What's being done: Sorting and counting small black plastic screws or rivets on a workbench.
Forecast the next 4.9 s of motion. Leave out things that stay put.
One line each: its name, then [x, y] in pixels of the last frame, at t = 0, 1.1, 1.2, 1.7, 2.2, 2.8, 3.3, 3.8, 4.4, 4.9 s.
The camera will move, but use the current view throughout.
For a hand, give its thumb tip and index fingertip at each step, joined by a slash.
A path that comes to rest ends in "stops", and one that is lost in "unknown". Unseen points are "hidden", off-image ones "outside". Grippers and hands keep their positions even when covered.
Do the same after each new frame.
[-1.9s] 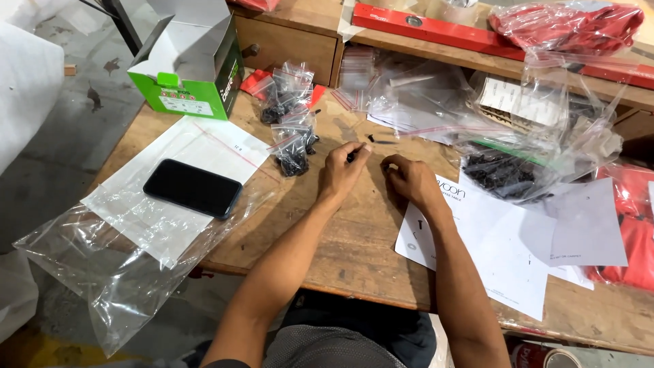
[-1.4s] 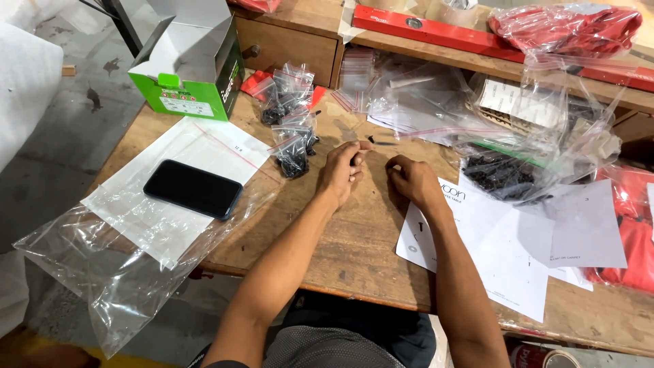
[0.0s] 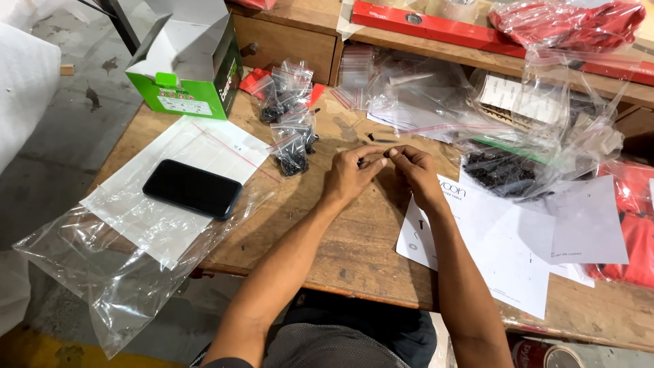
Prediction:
handful of small black screws: [362, 162] [364, 164] [364, 164] [364, 163] [363, 163] [362, 163] [362, 163] [360, 160] [354, 151] [377, 166]
left hand: [383, 163]/[382, 153] [382, 164]/[381, 153] [382, 164]/[381, 154] [381, 163]/[379, 154] [380, 163]/[376, 156] [377, 161]/[375, 153] [377, 162]/[376, 153] [376, 157]/[375, 152] [372, 148]/[375, 150] [363, 147]/[383, 150]
right hand: [394, 152]/[389, 159] [389, 156]/[386, 166] [389, 156]/[386, 166] [389, 156]/[386, 165] [389, 157]/[385, 162] [388, 158]/[382, 160] [388, 156]/[385, 162] [392, 150]/[384, 161] [406, 141]/[403, 151] [411, 139]/[403, 144]

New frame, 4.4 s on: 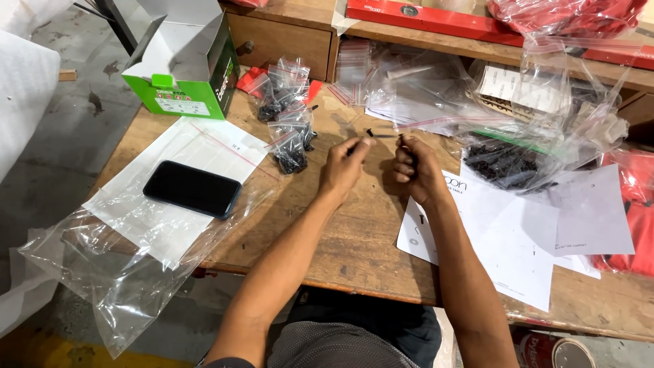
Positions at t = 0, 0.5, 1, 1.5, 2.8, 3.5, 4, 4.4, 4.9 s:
handful of small black screws: [352, 150] [375, 164] [362, 165] [353, 161] [354, 156] [336, 157] [334, 153] [329, 151] [342, 155]
left hand: [369, 146]/[373, 148] [360, 146]/[381, 148] [349, 149]/[367, 146] [345, 143]/[358, 144] [352, 137]/[361, 140] [332, 132]/[340, 146] [329, 130]/[337, 148] [324, 131]/[333, 147] [342, 134]/[346, 146]
right hand: [403, 139]/[400, 149] [409, 137]/[401, 142] [414, 134]/[405, 140] [393, 135]/[394, 131] [527, 296]/[518, 286] outside/[542, 364] outside/[564, 357] outside/[595, 349] [537, 359]/[528, 347]

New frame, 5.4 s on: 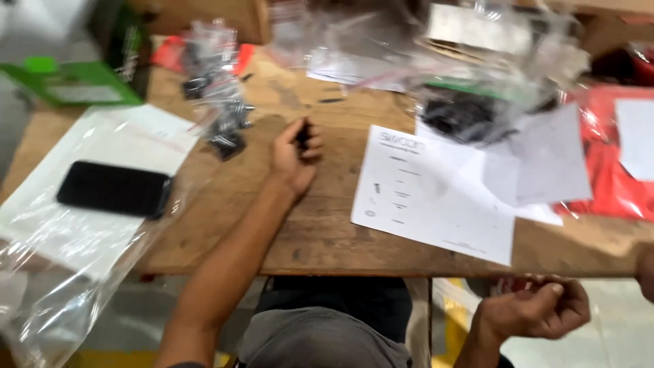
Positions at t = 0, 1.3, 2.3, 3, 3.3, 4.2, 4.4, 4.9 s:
handful of small black screws: [302, 136] [288, 125] [287, 125] [302, 139] [305, 139] [292, 128] stops
left hand: [299, 119]/[308, 122] [268, 101]/[290, 108] [278, 100]/[293, 118] [308, 111]/[322, 127] [309, 113]/[325, 117] [290, 118]/[304, 109] [288, 108]/[306, 110] [292, 110]/[310, 112]
right hand: [548, 285]/[561, 284] [356, 121]/[309, 113] [350, 119]/[319, 103] [350, 120]/[319, 109] [348, 121]/[319, 112] [362, 119]/[322, 105] stops

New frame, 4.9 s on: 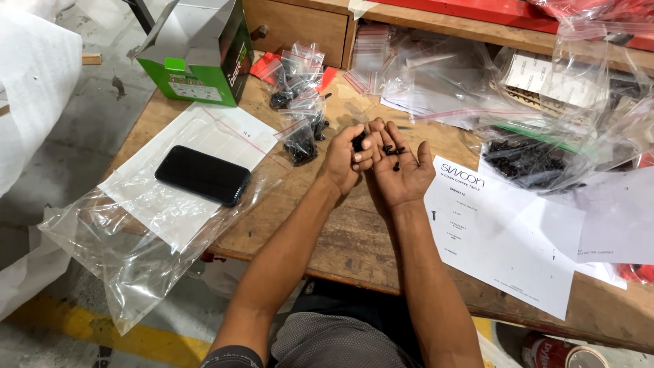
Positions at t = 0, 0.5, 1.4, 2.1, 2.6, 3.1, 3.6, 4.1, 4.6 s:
handful of small black screws: [359, 141] [367, 151] [372, 150] [377, 155] [383, 153] stops
left hand: [360, 125]/[376, 128] [378, 126]/[395, 131] [368, 119]/[392, 137] [368, 118]/[394, 123] [377, 136]/[390, 139] [366, 133]/[377, 118] [373, 123]/[386, 138] [378, 125]/[391, 132] [364, 130]/[370, 115]
right hand: [425, 141]/[388, 123] [422, 141]/[387, 126] [414, 141]/[382, 133] [406, 141]/[374, 133] [408, 142]/[382, 138] [409, 142]/[379, 132] [406, 142]/[381, 133] [406, 142]/[379, 136] [408, 141]/[377, 128]

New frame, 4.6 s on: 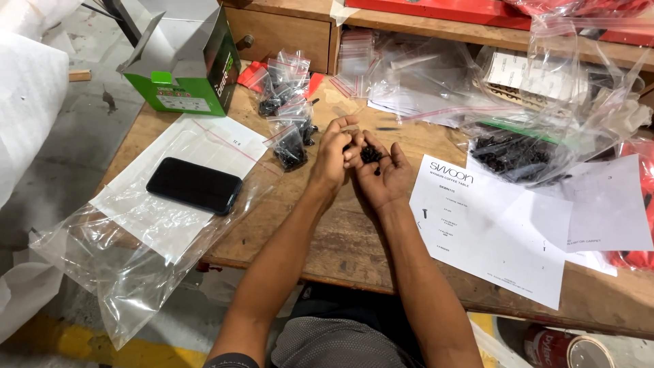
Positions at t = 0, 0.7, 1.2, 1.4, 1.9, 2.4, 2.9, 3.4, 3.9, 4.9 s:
handful of small black screws: [370, 154] [373, 155] [370, 156] [368, 156] [368, 156] [388, 155] [378, 153] [367, 152] [373, 149] [412, 148]
left hand: [352, 134]/[357, 120] [356, 137]/[365, 115] [359, 131]/[361, 112] [359, 131]/[361, 111] [365, 139]/[374, 102] [356, 137]/[370, 133] [359, 144]/[375, 147] [348, 134]/[359, 150] [387, 138]/[388, 136] [391, 151]/[395, 143]
right hand: [396, 144]/[365, 132] [395, 144]/[366, 135] [393, 145]/[367, 138] [391, 144]/[364, 140] [391, 145]/[363, 139] [402, 141]/[389, 143] [347, 142]/[336, 135] [377, 147]/[368, 140] [394, 150]/[377, 151] [430, 130]/[435, 129]

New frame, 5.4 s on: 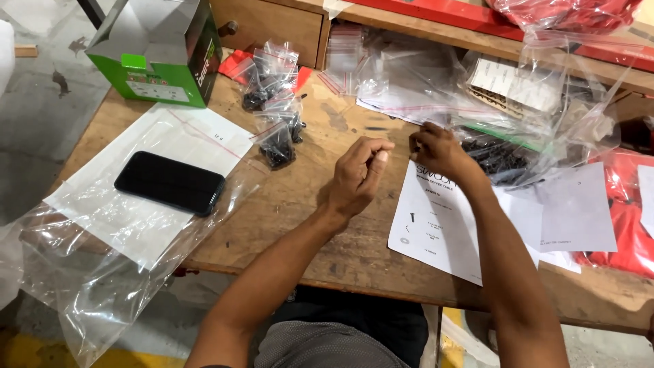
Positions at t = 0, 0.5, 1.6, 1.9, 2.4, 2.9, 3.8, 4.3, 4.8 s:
handful of small black screws: [417, 146] [425, 138] [425, 138] [419, 133] [414, 141] [370, 168] [364, 171] [367, 168] [371, 162]
left hand: [385, 152]/[390, 146] [390, 154]/[393, 151] [394, 173]/[396, 168] [395, 174]/[397, 169] [385, 161]/[386, 156] [362, 148]/[382, 149] [359, 150]/[375, 153] [358, 152]/[373, 153] [359, 142]/[370, 142]
right hand: [411, 151]/[413, 135] [485, 124]/[487, 105] [411, 164]/[433, 141] [407, 144]/[415, 138] [416, 136]/[413, 130] [382, 161]/[375, 149] [409, 147]/[407, 144] [410, 127]/[406, 120] [374, 152]/[369, 142]

